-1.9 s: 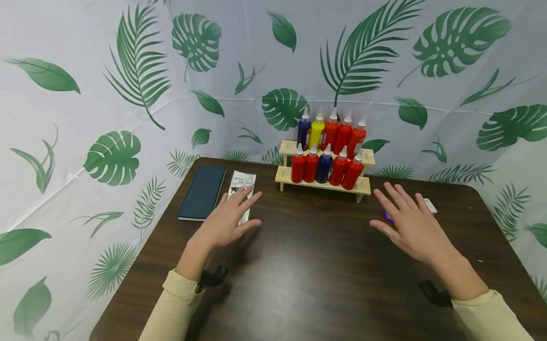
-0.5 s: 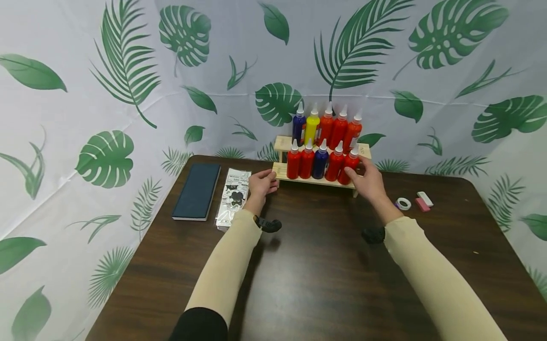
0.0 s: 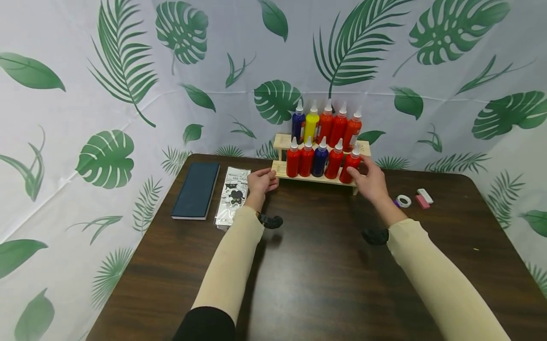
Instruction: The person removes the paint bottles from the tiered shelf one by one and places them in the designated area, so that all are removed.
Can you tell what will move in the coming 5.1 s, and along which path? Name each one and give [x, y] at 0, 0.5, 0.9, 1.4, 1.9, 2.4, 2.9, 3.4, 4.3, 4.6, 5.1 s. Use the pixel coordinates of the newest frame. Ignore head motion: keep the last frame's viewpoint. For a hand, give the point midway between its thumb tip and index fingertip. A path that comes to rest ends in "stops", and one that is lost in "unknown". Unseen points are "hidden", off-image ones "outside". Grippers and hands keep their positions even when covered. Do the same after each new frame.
red paint bottle: [350, 166] [379, 182] [373, 197] [367, 197] stops
red paint bottle: [334, 161] [334, 161] [334, 161] [334, 161] [334, 161] [334, 161] [335, 161] [342, 158] [379, 209] stops
right hand: [355, 161] [385, 177] [379, 193] [373, 193] [378, 177] [345, 156] [339, 154] [348, 150] [386, 203] stops

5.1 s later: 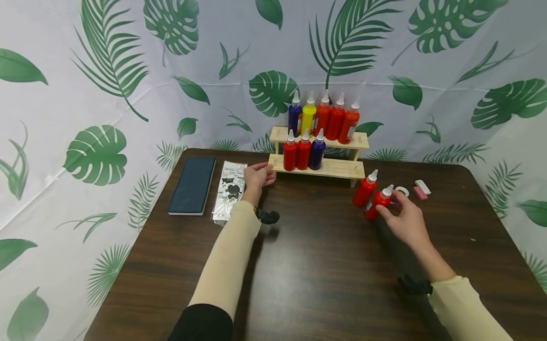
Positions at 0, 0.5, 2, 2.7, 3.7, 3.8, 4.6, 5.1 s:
blue paint bottle: [317, 152] [317, 152] [320, 153] [374, 170] [396, 217] stops
right hand: [385, 198] [391, 180] [325, 143] [385, 162] [405, 213] [403, 213] [410, 203] [359, 166]

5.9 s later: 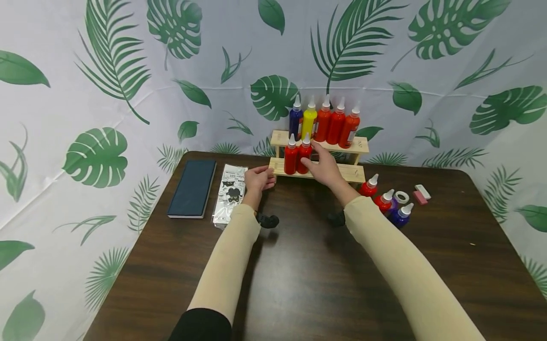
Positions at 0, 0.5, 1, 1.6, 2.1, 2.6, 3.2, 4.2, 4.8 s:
red paint bottle: [303, 156] [309, 158] [346, 197] [414, 245] [416, 235] [416, 233] [406, 235] stops
right hand: [309, 149] [315, 151] [353, 191] [422, 238] [426, 225] [426, 225] [439, 217] [302, 154] [293, 150]

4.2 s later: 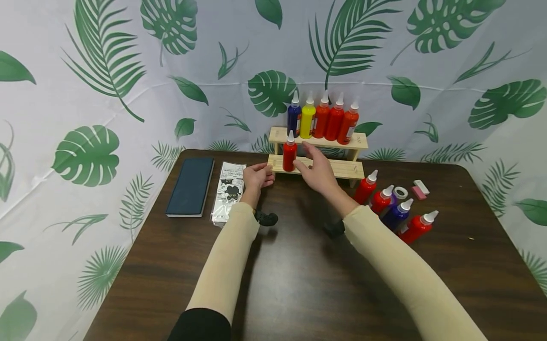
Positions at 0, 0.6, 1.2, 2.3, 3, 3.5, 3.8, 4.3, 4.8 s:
red paint bottle: [289, 154] [290, 155] [336, 195] [352, 199] stops
right hand: [301, 151] [292, 147] [339, 186] [356, 193] [362, 185] [364, 133] [359, 116] [354, 115] [363, 112]

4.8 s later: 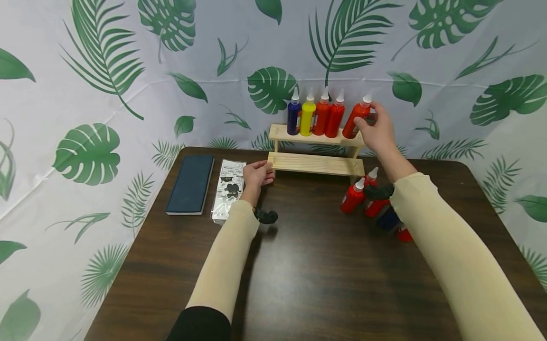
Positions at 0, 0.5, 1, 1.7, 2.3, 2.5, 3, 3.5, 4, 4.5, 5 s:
orange paint bottle: [357, 117] [387, 139] [378, 199] [368, 212] stops
red paint bottle: [335, 118] [335, 118] [335, 118] [335, 118] [335, 118] [335, 118] [335, 118] [335, 118] [335, 118] [337, 120] [360, 121]
right hand: [364, 109] [394, 130] [383, 195] [373, 207] [373, 207] [374, 206] [379, 183] [350, 123] [339, 108] [345, 111] [368, 106]

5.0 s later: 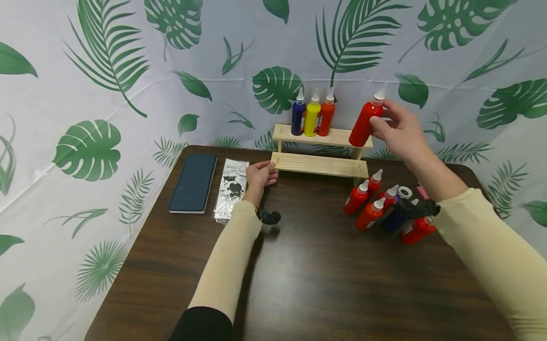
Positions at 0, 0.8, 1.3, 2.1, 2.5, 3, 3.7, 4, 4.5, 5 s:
red paint bottle: [366, 122] [411, 222] [394, 229] stops
orange paint bottle: [326, 117] [326, 117] [326, 117] [326, 117] [326, 117] [326, 117] [326, 117] [326, 116] [328, 118] [351, 108]
right hand: [374, 107] [419, 217] [402, 227] [399, 225] [407, 223] [403, 177] [341, 109] [333, 107] [334, 108] [359, 95]

